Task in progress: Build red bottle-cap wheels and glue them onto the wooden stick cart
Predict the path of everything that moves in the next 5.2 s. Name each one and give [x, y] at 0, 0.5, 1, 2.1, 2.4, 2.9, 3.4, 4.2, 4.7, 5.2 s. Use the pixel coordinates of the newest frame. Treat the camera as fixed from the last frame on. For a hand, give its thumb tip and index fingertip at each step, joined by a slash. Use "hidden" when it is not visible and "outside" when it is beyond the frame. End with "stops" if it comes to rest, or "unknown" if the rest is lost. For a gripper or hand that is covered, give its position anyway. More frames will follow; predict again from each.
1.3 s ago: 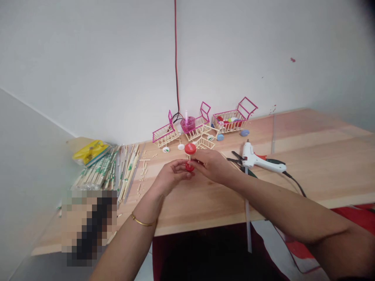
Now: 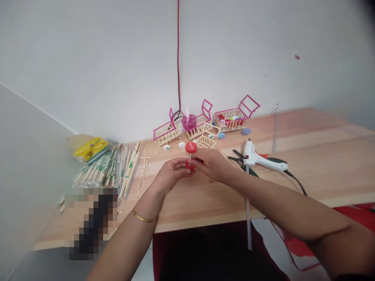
stick axle with two red bottle-cap wheels: [190, 158] [190, 158] [190, 157] [190, 157] [190, 157] [190, 156] [192, 153] [186, 157] [177, 155] [174, 154]
left hand: [193, 173]/[191, 162] [192, 173]/[191, 162] [192, 173]/[191, 162] [192, 172]/[191, 162] [191, 172]/[191, 162] [191, 172]/[191, 162] [192, 174]/[190, 157] [190, 168]/[191, 166] [182, 160]/[182, 160] [179, 159]/[179, 158]
right hand: [191, 161]/[195, 165] [191, 161]/[195, 166] [191, 161]/[195, 166] [190, 161]/[194, 166] [191, 161]/[194, 166] [190, 161]/[194, 166] [191, 159]/[195, 163] [189, 161]/[190, 165] [192, 157]/[187, 158] [190, 162]/[189, 162]

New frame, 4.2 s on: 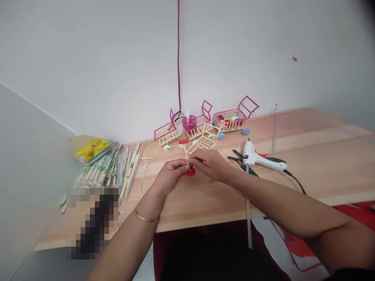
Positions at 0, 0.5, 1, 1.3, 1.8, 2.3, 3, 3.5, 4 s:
stick axle with two red bottle-cap wheels: [187, 157] [178, 155] [175, 154] [174, 154] [176, 155] [175, 155] [175, 155] [190, 164] [191, 159]
left hand: [191, 168]/[192, 166] [183, 160]/[182, 160] [179, 159]/[179, 158] [179, 158]/[180, 157] [181, 160]/[183, 159] [181, 159]/[182, 158] [182, 159]/[183, 158] [192, 170]/[195, 172] [192, 175]/[196, 168]
right hand: [190, 161]/[191, 165] [193, 157]/[188, 158] [190, 162]/[190, 162] [191, 163]/[189, 161] [191, 164]/[187, 162] [192, 161]/[192, 162] [189, 165]/[189, 162] [190, 164]/[190, 165] [191, 158]/[195, 160]

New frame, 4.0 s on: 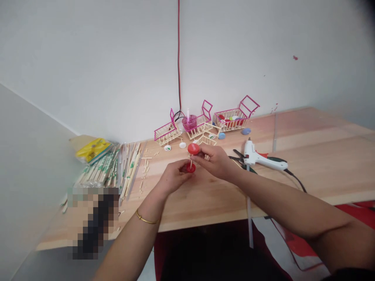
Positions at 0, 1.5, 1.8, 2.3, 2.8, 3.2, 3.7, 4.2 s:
stick axle with two red bottle-cap wheels: [192, 158] [192, 167] [192, 168] [193, 166] [187, 163] [186, 161] [191, 164] [194, 159]
left hand: [193, 175]/[196, 167] [193, 179]/[196, 176] [193, 179]/[195, 176] [196, 175]/[196, 170] [190, 167]/[191, 166] [189, 166]/[192, 164] [191, 168]/[193, 171] [187, 164]/[188, 163]
right hand: [192, 157]/[196, 159] [192, 166]/[194, 168] [192, 166]/[195, 168] [192, 163]/[198, 166] [191, 156]/[198, 164] [191, 160]/[189, 164] [189, 162]/[192, 168] [192, 153]/[195, 160]

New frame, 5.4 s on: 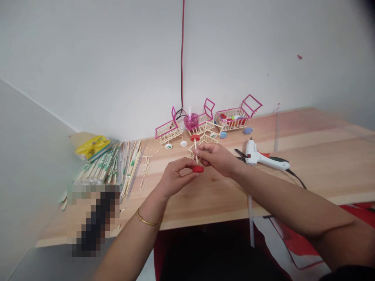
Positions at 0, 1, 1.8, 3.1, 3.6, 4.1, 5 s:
stick axle with two red bottle-cap wheels: [196, 154] [180, 157] [173, 156] [181, 154] [180, 163] stops
plain wooden stick cart without wheels: [204, 144] [204, 144] [202, 149] [204, 146] [203, 146] [203, 146] [187, 152]
left hand: [200, 174]/[200, 168] [186, 164]/[184, 160] [178, 162]/[172, 158] [184, 161]/[180, 159] [183, 168]/[180, 163] [183, 168]/[180, 163] [167, 148]/[168, 156]
right hand: [194, 152]/[197, 157] [194, 156]/[192, 158] [205, 137]/[205, 142] [215, 131]/[213, 133] [213, 133]/[211, 134] [217, 135]/[214, 132] [204, 148]/[199, 142]

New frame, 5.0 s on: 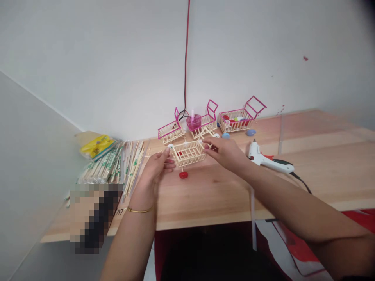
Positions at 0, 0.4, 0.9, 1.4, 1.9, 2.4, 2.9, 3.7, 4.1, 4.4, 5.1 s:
stick axle with two red bottle-cap wheels: [182, 165] [182, 165] [182, 165] [182, 165] [178, 165] [176, 164] [169, 152] [176, 151] [177, 152] [177, 158] [177, 160]
plain wooden stick cart without wheels: [189, 153] [189, 156] [187, 156] [188, 153] [201, 144] [199, 148] stops
left hand: [169, 148]/[170, 156] [177, 152]/[179, 158] [175, 150]/[178, 156] [172, 147]/[176, 155] [178, 157]/[176, 162] [180, 163]/[174, 158] [172, 151]/[168, 149] [175, 150]/[174, 149] [179, 153]/[176, 150] [189, 161]/[189, 157] [191, 161]/[191, 159]
right hand: [206, 149]/[201, 143] [201, 153]/[196, 148] [199, 155]/[192, 145] [204, 147]/[200, 140] [215, 137]/[213, 131] [212, 142]/[209, 134] [212, 142]/[207, 136] [193, 168]/[194, 156] [193, 166]/[192, 154] [192, 166]/[191, 156] [192, 168]/[191, 157]

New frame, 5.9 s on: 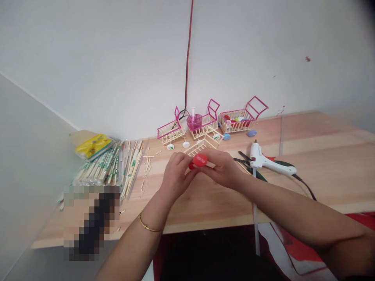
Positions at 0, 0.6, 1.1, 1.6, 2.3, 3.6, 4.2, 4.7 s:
stick axle with two red bottle-cap wheels: [197, 162] [202, 154] [202, 154] [203, 152] [204, 151] [194, 161] [185, 156] [182, 156]
left hand: [198, 170]/[199, 161] [197, 169]/[193, 155] [197, 168]/[193, 155] [189, 161]/[192, 161] [181, 160]/[183, 161] [196, 167]/[196, 171] [187, 160]/[187, 162] [184, 159]/[186, 155]
right hand: [198, 166]/[195, 165] [202, 158]/[201, 156] [201, 159]/[197, 156] [202, 156]/[199, 154] [203, 155]/[200, 153] [205, 150]/[202, 140] [222, 132]/[217, 124] [261, 167]/[264, 165]

